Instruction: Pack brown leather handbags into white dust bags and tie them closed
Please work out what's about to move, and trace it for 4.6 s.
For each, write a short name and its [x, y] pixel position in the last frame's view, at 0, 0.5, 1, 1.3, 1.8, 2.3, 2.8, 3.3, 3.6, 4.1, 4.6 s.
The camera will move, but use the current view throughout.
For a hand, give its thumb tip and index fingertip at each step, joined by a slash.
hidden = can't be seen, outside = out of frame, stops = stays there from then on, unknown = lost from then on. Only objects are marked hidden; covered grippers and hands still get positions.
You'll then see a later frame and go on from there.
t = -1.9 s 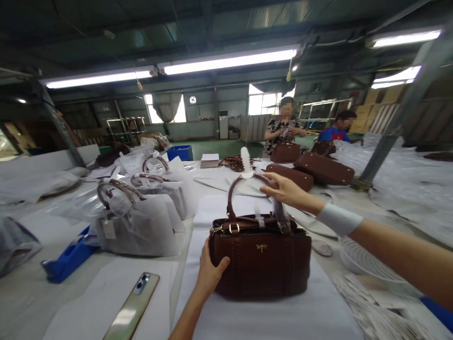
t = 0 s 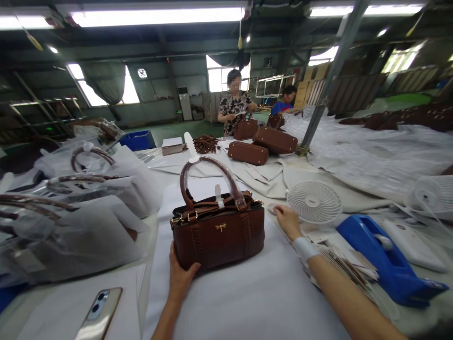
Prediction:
brown leather handbag with gold dragonfly: [219, 236] [219, 230] [217, 226] [216, 228] [218, 227] [218, 227] [218, 227] [218, 227] [221, 227] [222, 237] [225, 256]
white translucent dust bag: [237, 293] [237, 293] [237, 293] [237, 293] [227, 306] [236, 299] [229, 241] [216, 244] [218, 262] [220, 300] outside
left hand: [197, 260]/[173, 241] [195, 255]/[177, 239] [191, 253]/[176, 240] [191, 255]/[177, 242] [187, 260]/[172, 247] [225, 325]/[231, 287] [196, 222]/[198, 228] [203, 212]/[202, 219] [219, 222]/[212, 210] [221, 232]/[213, 219] [224, 250]/[215, 235]

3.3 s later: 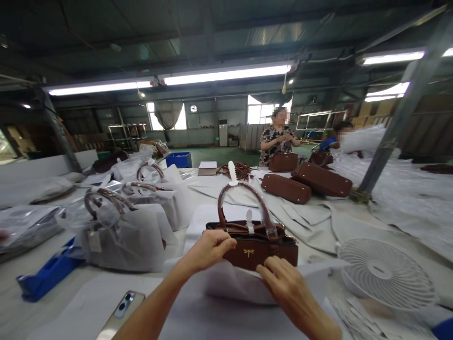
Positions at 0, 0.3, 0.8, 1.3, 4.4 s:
brown leather handbag with gold dragonfly: [251, 262] [250, 264] [249, 277] [252, 301] hidden
white translucent dust bag: [244, 281] [246, 303] outside outside [233, 227]
left hand: [236, 242]/[233, 249] [248, 258]/[242, 242] [250, 270]/[242, 252] [253, 293]/[244, 271] unknown
right hand: [260, 266]/[257, 268] [274, 292]/[262, 288] outside outside [262, 219]/[258, 217]

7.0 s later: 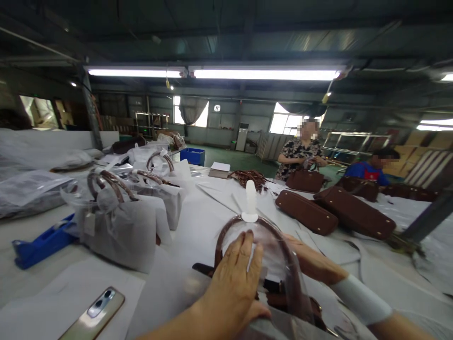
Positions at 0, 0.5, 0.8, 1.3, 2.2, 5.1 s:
brown leather handbag with gold dragonfly: [258, 307] [252, 329] outside outside outside outside
white translucent dust bag: [226, 288] [249, 335] outside outside outside outside
left hand: [267, 314]/[261, 245] [276, 315]/[254, 269] [265, 299]/[250, 273] [258, 312]/[253, 307] [242, 322]/[249, 329] outside
right hand: [270, 238]/[252, 227] [297, 232]/[281, 239] outside outside/[254, 319] outside unknown

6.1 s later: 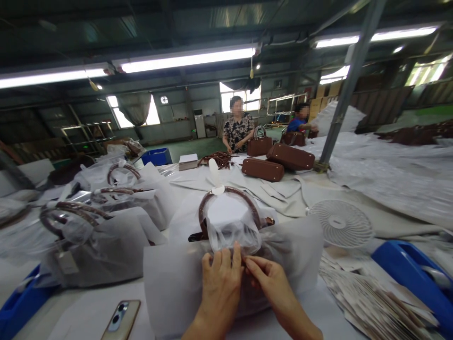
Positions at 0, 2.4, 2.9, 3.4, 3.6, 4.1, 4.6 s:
white hang tag with string: hidden hidden hidden [345, 302] [297, 302] hidden hidden

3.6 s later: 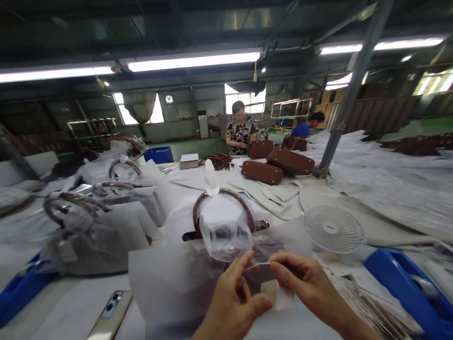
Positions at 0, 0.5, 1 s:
white translucent dust bag: [219, 274] [219, 274] [217, 264]
left hand: [270, 293]/[255, 258] [234, 273]/[237, 292] [185, 247]/[182, 239]
right hand: [269, 262]/[265, 268] [236, 283]/[228, 273] unknown

